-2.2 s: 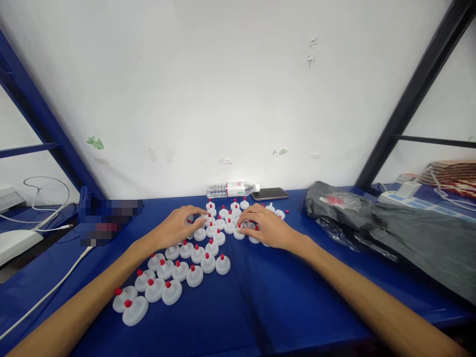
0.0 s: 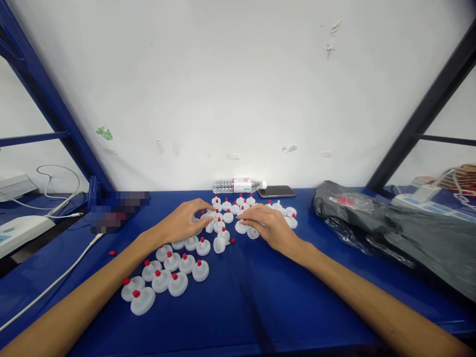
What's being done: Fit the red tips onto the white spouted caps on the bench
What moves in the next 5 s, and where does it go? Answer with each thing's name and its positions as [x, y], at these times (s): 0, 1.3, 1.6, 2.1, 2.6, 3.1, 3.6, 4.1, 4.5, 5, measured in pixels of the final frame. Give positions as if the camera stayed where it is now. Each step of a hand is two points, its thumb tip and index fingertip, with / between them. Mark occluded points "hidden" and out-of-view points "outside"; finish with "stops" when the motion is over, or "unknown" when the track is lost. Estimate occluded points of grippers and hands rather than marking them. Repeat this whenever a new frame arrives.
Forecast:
left hand: [214, 217]/[216, 212] [212, 212]/[215, 215] [212, 208]/[215, 211] [208, 211]/[214, 212] [218, 219]/[224, 213] [219, 222]/[226, 216] [217, 211]/[221, 211] [211, 210]/[209, 215] [206, 243]/[207, 243] [208, 233]/[204, 237]
right hand: [242, 222]/[235, 221] [255, 209]/[251, 206] [247, 219]/[240, 205] [248, 217]/[242, 211] [247, 217]/[245, 215] [244, 226]/[233, 214] [242, 230]/[233, 223] [226, 250]/[212, 237] [239, 230]/[229, 229] [237, 227]/[233, 229]

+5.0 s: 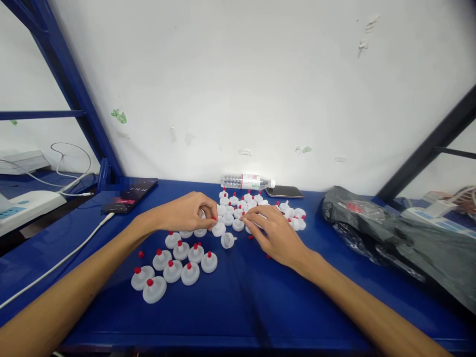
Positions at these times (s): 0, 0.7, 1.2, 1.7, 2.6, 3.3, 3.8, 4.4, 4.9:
white spouted cap: [154, 289] [154, 289] [154, 289] [154, 289] [198, 269] [198, 277] stops
white spouted cap: hidden hidden hidden hidden [235, 246] [241, 266] stops
left hand: [218, 225]/[213, 228] [224, 227]/[209, 231] [211, 193]/[197, 203] [179, 279]/[180, 251] [212, 239]/[199, 256] [213, 239]/[203, 261] [203, 237]/[203, 261] [203, 251]/[212, 247] [208, 249]/[210, 256]
right hand: [247, 222]/[241, 224] [247, 224]/[243, 228] [246, 228]/[239, 226] [182, 281]/[190, 238] [225, 235]/[224, 235] [232, 241]/[232, 242] [239, 240]/[236, 240] [244, 240]/[241, 240] [250, 237]/[244, 242]

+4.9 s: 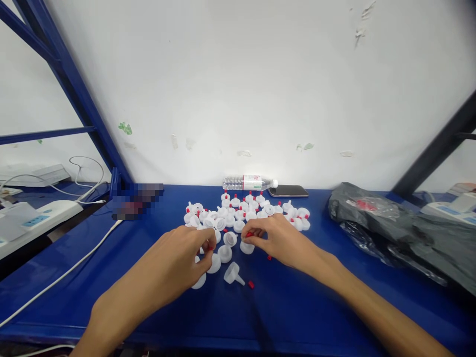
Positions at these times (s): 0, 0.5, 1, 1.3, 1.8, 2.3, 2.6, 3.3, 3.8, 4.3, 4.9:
left hand: [207, 252]/[209, 258] [213, 243]/[214, 247] [202, 239]/[204, 236] [206, 238]/[208, 245] [192, 232]/[189, 232] [197, 229]/[194, 235] [202, 228]/[199, 234] [236, 203]/[240, 190] [225, 193]/[228, 190] [232, 204]/[233, 200] [229, 200]/[227, 199]
right hand: [250, 239]/[243, 244] [243, 235]/[246, 236] [251, 225]/[253, 230] [249, 227]/[251, 232] [249, 228]/[250, 234] [253, 221]/[252, 227] [254, 216]/[251, 218] [242, 198]/[248, 191] [252, 190]/[254, 193] [246, 203]/[244, 203] [247, 194]/[248, 197]

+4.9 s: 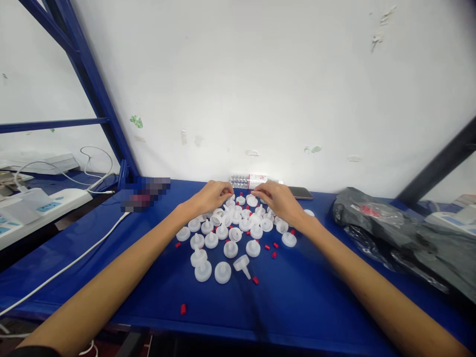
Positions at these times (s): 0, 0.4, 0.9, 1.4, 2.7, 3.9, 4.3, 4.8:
left hand: [236, 197]/[233, 196] [235, 197]/[235, 194] [243, 206]/[241, 205] [242, 197]/[237, 199] [235, 197]/[234, 193] [242, 200]/[243, 198] [242, 196]/[246, 193] [241, 196]/[246, 194]
right hand: [254, 193]/[254, 196] [256, 194]/[253, 197] [255, 198]/[257, 200] [254, 196]/[254, 200] [262, 194]/[263, 189] [253, 196]/[246, 196] [254, 195]/[251, 194] [258, 193]/[255, 193]

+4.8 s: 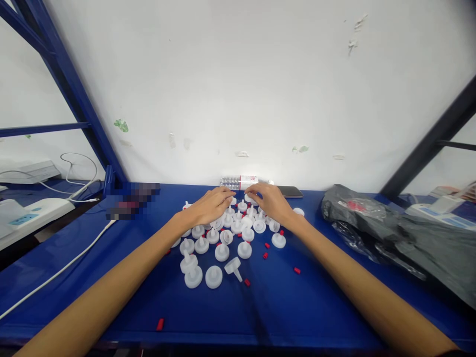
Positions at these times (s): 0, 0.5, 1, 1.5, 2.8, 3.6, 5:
left hand: [232, 198]/[237, 196] [233, 201]/[237, 198] [230, 199]/[236, 198] [229, 197]/[238, 198] [231, 204]/[236, 204] [228, 198]/[236, 196] [214, 193]/[209, 189]
right hand: [248, 194]/[245, 194] [245, 197]/[244, 193] [248, 191]/[250, 201] [241, 198]/[236, 205] [252, 190]/[254, 200] [251, 192]/[255, 203] [269, 211]/[272, 209]

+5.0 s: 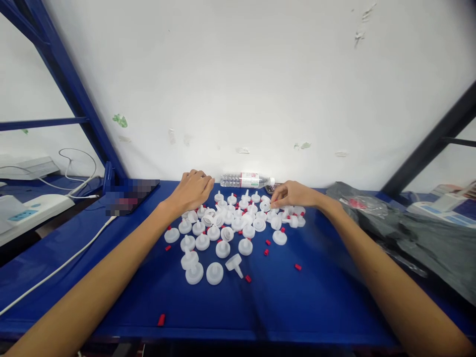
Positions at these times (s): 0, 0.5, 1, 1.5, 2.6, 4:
right hand: [270, 208]/[273, 206] [271, 202]/[274, 203] [272, 201]/[273, 202] [281, 185]/[289, 194] [301, 217]/[306, 219] [308, 198]/[298, 201]

